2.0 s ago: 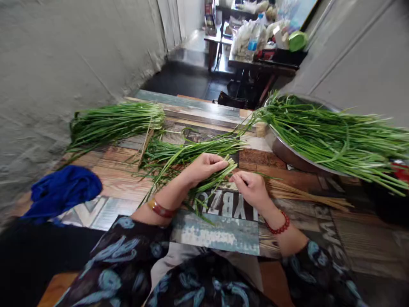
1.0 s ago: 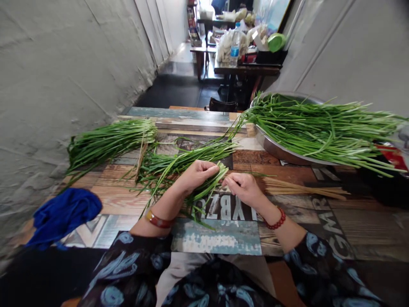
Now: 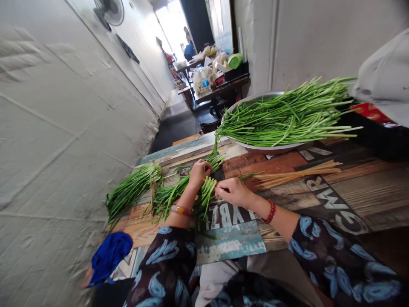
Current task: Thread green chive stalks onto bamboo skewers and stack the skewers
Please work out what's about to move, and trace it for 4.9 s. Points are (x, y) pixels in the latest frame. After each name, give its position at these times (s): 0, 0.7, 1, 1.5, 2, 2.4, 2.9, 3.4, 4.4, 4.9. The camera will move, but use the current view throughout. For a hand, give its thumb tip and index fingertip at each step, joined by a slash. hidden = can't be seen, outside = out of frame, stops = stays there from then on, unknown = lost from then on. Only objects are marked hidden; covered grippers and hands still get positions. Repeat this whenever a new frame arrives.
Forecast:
green chive stalk: hidden hidden (178, 186) (172, 192) stops
left hand: (209, 168)/(212, 169) (211, 171)/(214, 171) (212, 174)/(215, 171) (200, 176)/(202, 175) (203, 183)/(206, 183) (204, 183)/(208, 184) (203, 183)/(206, 185) stops

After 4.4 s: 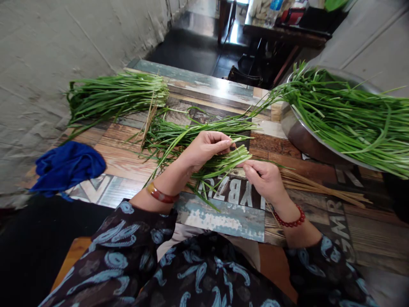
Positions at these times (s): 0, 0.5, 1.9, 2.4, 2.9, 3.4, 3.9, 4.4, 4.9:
left hand: (236, 143)/(232, 150) (236, 145)/(232, 151) (238, 145)/(229, 157) (239, 147)/(230, 159) (227, 131)/(230, 132) (222, 141)/(219, 141) (233, 135)/(228, 136) (233, 138)/(231, 140) (236, 141)/(241, 138)

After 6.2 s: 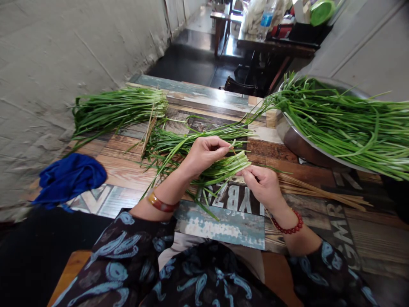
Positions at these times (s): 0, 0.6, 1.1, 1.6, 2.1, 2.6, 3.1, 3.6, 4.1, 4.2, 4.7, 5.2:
left hand: (232, 150)/(233, 151) (227, 149)/(232, 151) (232, 148)/(231, 153) (235, 153)/(231, 157) (237, 160)/(235, 161) (239, 160)/(227, 170) (240, 170)/(234, 167) (234, 146)/(236, 146) (237, 153)/(235, 153) (238, 150)/(235, 149) (233, 148)/(232, 152) (232, 149)/(232, 154)

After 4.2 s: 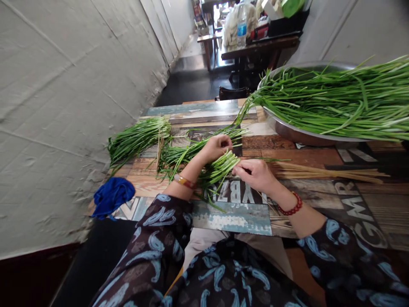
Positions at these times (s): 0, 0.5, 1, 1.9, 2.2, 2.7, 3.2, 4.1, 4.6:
left hand: (233, 149)/(231, 149) (222, 149)/(225, 152) (221, 150)/(224, 153) (221, 149)/(224, 154) (219, 149)/(222, 153) (220, 150)/(222, 155) (220, 153)/(222, 156) (224, 155)/(226, 159) (226, 157)/(223, 162)

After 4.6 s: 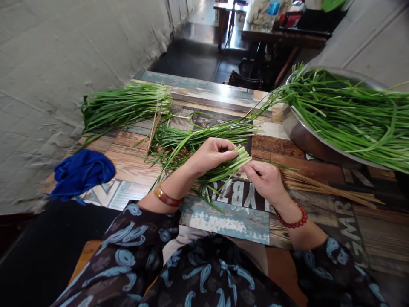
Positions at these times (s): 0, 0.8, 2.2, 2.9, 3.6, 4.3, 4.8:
left hand: (241, 155)/(235, 159) (243, 157)/(238, 161) (245, 163)/(239, 159) (232, 138)/(234, 136) (233, 135)/(239, 136) (227, 140)/(230, 142) (236, 135)/(232, 135)

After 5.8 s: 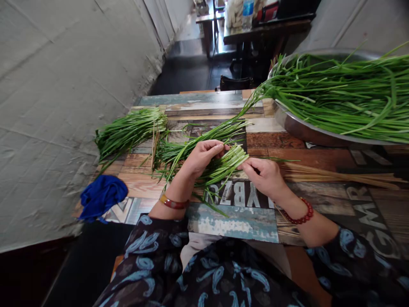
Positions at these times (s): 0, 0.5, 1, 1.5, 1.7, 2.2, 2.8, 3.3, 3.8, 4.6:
bamboo skewer threaded with chives: (228, 163) (227, 164) (227, 164) (227, 165) (226, 165) (226, 166) (223, 173) (223, 173) (223, 170) (226, 166)
green chive stalk: hidden hidden hidden hidden hidden hidden hidden (188, 143) (184, 148) (181, 150)
left hand: (227, 146)/(229, 153) (227, 148)/(228, 157) (228, 147)/(229, 155) (228, 148)/(231, 152) (229, 150)/(230, 156) (231, 150)/(231, 156) (227, 144)/(229, 144) (228, 144)/(229, 148) (225, 144)/(225, 146) (227, 148)/(227, 151)
right hand: (244, 165)/(239, 173) (244, 165)/(239, 173) (243, 165)/(239, 174) (244, 166)/(239, 174) (243, 165)/(238, 173) (241, 167)/(238, 174) (238, 175)/(240, 184) (237, 174)/(241, 185) (239, 172)/(243, 183) (241, 167)/(238, 175)

